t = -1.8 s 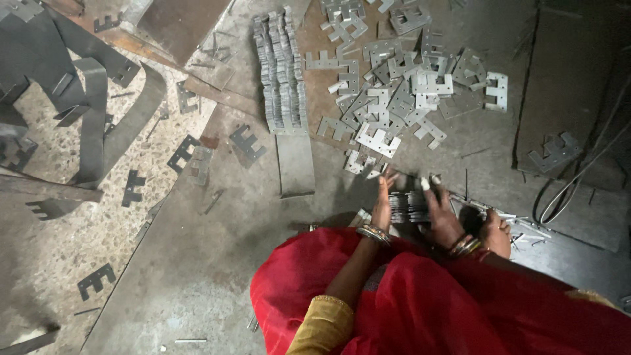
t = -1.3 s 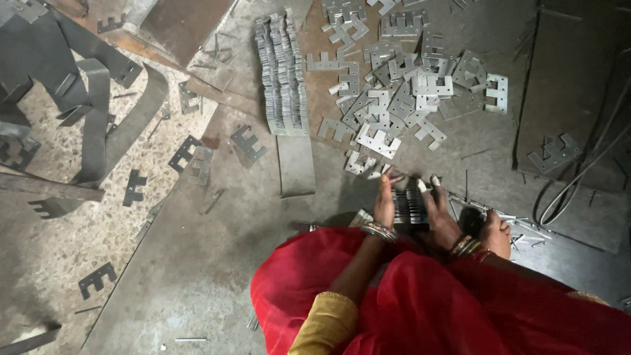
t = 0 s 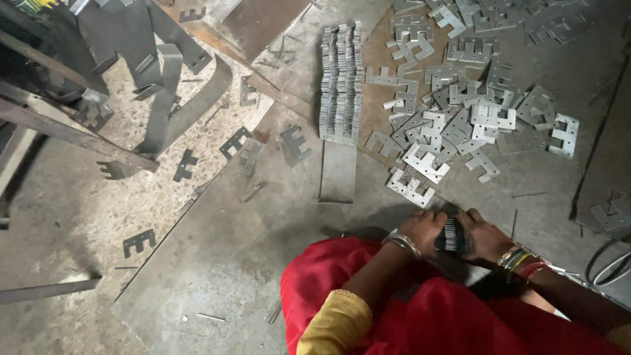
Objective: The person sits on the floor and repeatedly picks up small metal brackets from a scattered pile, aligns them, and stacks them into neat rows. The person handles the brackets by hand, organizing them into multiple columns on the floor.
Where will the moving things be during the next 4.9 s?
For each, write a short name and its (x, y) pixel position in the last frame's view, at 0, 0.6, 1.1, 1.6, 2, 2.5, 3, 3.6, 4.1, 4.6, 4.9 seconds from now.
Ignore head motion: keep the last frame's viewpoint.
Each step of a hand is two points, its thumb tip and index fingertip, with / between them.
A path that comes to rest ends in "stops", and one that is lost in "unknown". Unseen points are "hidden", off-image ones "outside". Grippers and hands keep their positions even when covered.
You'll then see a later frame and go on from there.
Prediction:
stack of E-shaped metal plates: (451, 234) (448, 238) (346, 169) (319, 166) (324, 141) (340, 142) stops
left hand: (439, 255)/(441, 215) (434, 243)/(438, 217) (346, 187)/(346, 150) (329, 190)/(317, 152) (338, 166)/(308, 121) (347, 147)/(308, 111) (391, 162)/(351, 114) (360, 174)/(348, 118) (380, 168)/(371, 147) (375, 161)/(367, 134) (388, 174)/(386, 164)
right hand: (464, 257)/(456, 214) (451, 242)/(440, 210) (373, 182)/(364, 148) (346, 189)/(343, 155) (338, 171)/(360, 134) (371, 155)/(390, 123) (413, 167)/(428, 140) (387, 172)/(394, 149) (420, 160)/(425, 143) (398, 151)/(406, 116) (413, 174)/(414, 138)

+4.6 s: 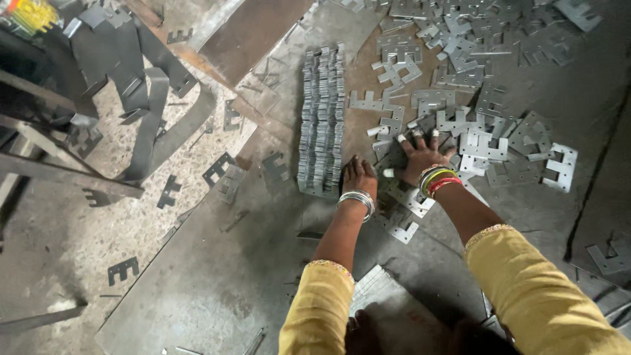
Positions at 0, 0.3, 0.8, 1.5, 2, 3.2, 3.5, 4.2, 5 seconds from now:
left hand: (370, 185)/(362, 156) (384, 197)/(383, 186) (403, 203)/(393, 185) (441, 195)/(431, 174) (423, 186)/(414, 173) (410, 158)/(427, 167) (407, 159)/(431, 164) (405, 157)/(434, 172) (405, 157)/(426, 172)
right hand: (393, 176)/(402, 139) (409, 200)/(410, 162) (510, 175)/(519, 159) (545, 224)/(556, 211) (515, 181)/(521, 169) (477, 180)/(482, 167) (476, 188)/(457, 174) (467, 228)/(474, 207) (461, 192)/(464, 179)

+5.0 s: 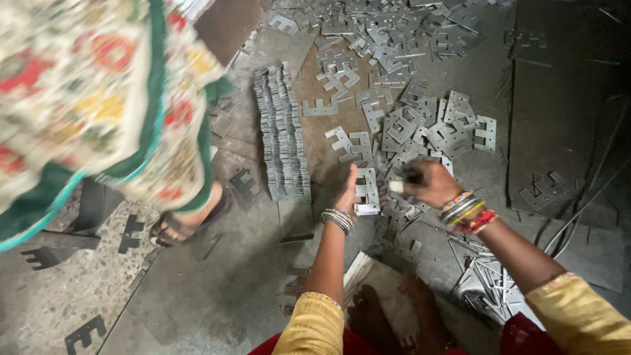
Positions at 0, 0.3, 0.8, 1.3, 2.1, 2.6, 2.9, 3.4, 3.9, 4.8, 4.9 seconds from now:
stack of E-shaped metal plates: (366, 191) (364, 197) (368, 194) (362, 199) (364, 200) (367, 195) (369, 193) (374, 196) stops
left hand: (353, 167)/(374, 177) (339, 170)/(366, 169) (340, 171)/(366, 177) (346, 172)/(364, 173) (353, 172)/(370, 184) (346, 170)/(376, 177) (337, 171)/(370, 177) (359, 170)/(387, 184) (352, 169)/(387, 180) (360, 173)/(386, 184) (360, 173)/(383, 182)
right hand: (406, 189)/(406, 178) (402, 193)/(383, 178) (402, 186)/(399, 170) (410, 209)/(396, 200) (411, 201)/(394, 187) (403, 188)/(416, 180) (418, 167)/(420, 159) (437, 187)/(448, 177) (440, 198)/(416, 194) (431, 200)/(440, 180) (433, 201)/(444, 182)

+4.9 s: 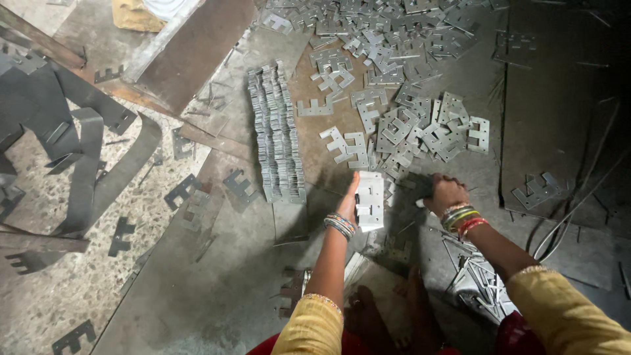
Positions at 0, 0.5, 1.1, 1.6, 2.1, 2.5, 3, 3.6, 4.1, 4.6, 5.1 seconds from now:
stack of E-shaped metal plates: (370, 201) (368, 200) (355, 198) (364, 197) (367, 201) (372, 204) (367, 197) (373, 201) (368, 198) (361, 198) (357, 196)
left hand: (354, 175)/(376, 183) (344, 170)/(377, 181) (332, 169)/(363, 178) (340, 164)/(371, 173) (349, 168)/(377, 182) (366, 176)/(382, 189) (352, 167)/(376, 176) (349, 169)/(370, 174) (355, 168)/(376, 179) (344, 166)/(369, 166) (331, 172)/(352, 173)
right hand: (427, 203)/(437, 183) (407, 192)/(408, 174) (427, 160)/(424, 140) (452, 187)/(447, 174) (440, 217)/(427, 192) (428, 183)/(428, 172) (419, 193)/(435, 190) (418, 177)/(409, 170) (421, 185)/(415, 175) (392, 189)/(382, 170) (391, 177)/(388, 166)

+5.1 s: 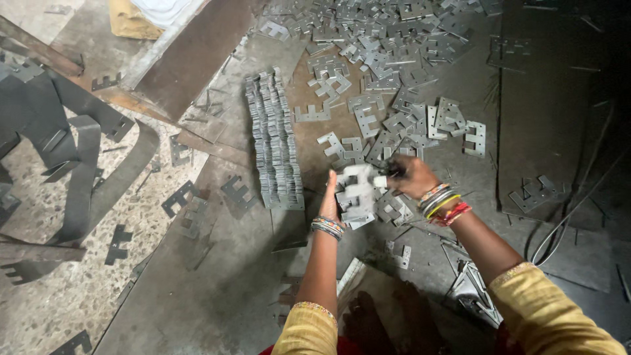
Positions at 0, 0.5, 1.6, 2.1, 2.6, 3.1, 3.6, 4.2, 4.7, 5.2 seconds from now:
stack of E-shaped metal plates: (356, 199) (352, 204) (359, 208) (354, 203) (339, 203) (326, 201) (330, 202) (330, 201) (331, 203) (338, 201)
left hand: (330, 175)/(351, 177) (326, 175)/(354, 176) (350, 184)/(356, 179) (350, 186)/(354, 183) (317, 180)/(336, 178) (301, 178)/(326, 180) (318, 181)/(327, 180) (325, 178)/(336, 176) (319, 179)/(336, 182) (320, 179)/(341, 184)
right hand: (390, 180)/(387, 169) (412, 197)/(404, 186) (432, 176)/(428, 165) (398, 210)/(414, 192) (372, 191)/(371, 171) (377, 184)/(374, 175) (363, 207)/(367, 191) (377, 249)/(381, 238) (389, 215)/(390, 209) (375, 188)/(360, 171)

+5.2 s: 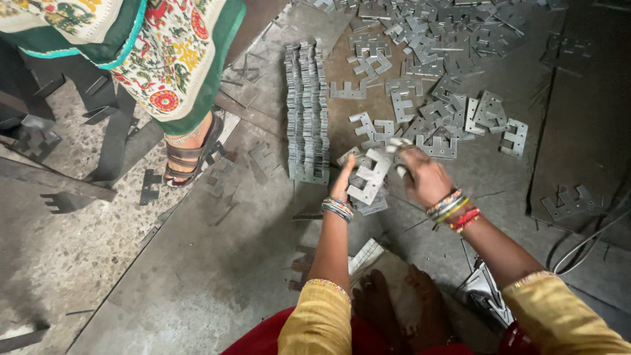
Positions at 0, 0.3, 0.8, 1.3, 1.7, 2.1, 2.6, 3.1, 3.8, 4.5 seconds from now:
stack of E-shaped metal plates: (367, 181) (356, 179) (408, 187) (385, 219) (387, 215) (391, 215) (393, 218) (389, 217) (388, 216) (397, 222)
left hand: (351, 157)/(372, 165) (354, 164)/(359, 161) (409, 208)/(403, 185) (399, 221)/(389, 209) (362, 189)/(372, 190) (372, 195)/(374, 191) (353, 189)/(379, 193) (353, 186)/(377, 183) (352, 185)/(374, 185) (387, 244)/(388, 203)
right hand: (409, 172)/(396, 153) (435, 240)/(420, 210) (426, 217)/(444, 180) (404, 238)/(408, 206) (398, 237)/(397, 202) (403, 229)/(406, 200) (398, 234)/(416, 196) (399, 237)/(412, 195) (399, 235)/(413, 196) (407, 243)/(398, 202)

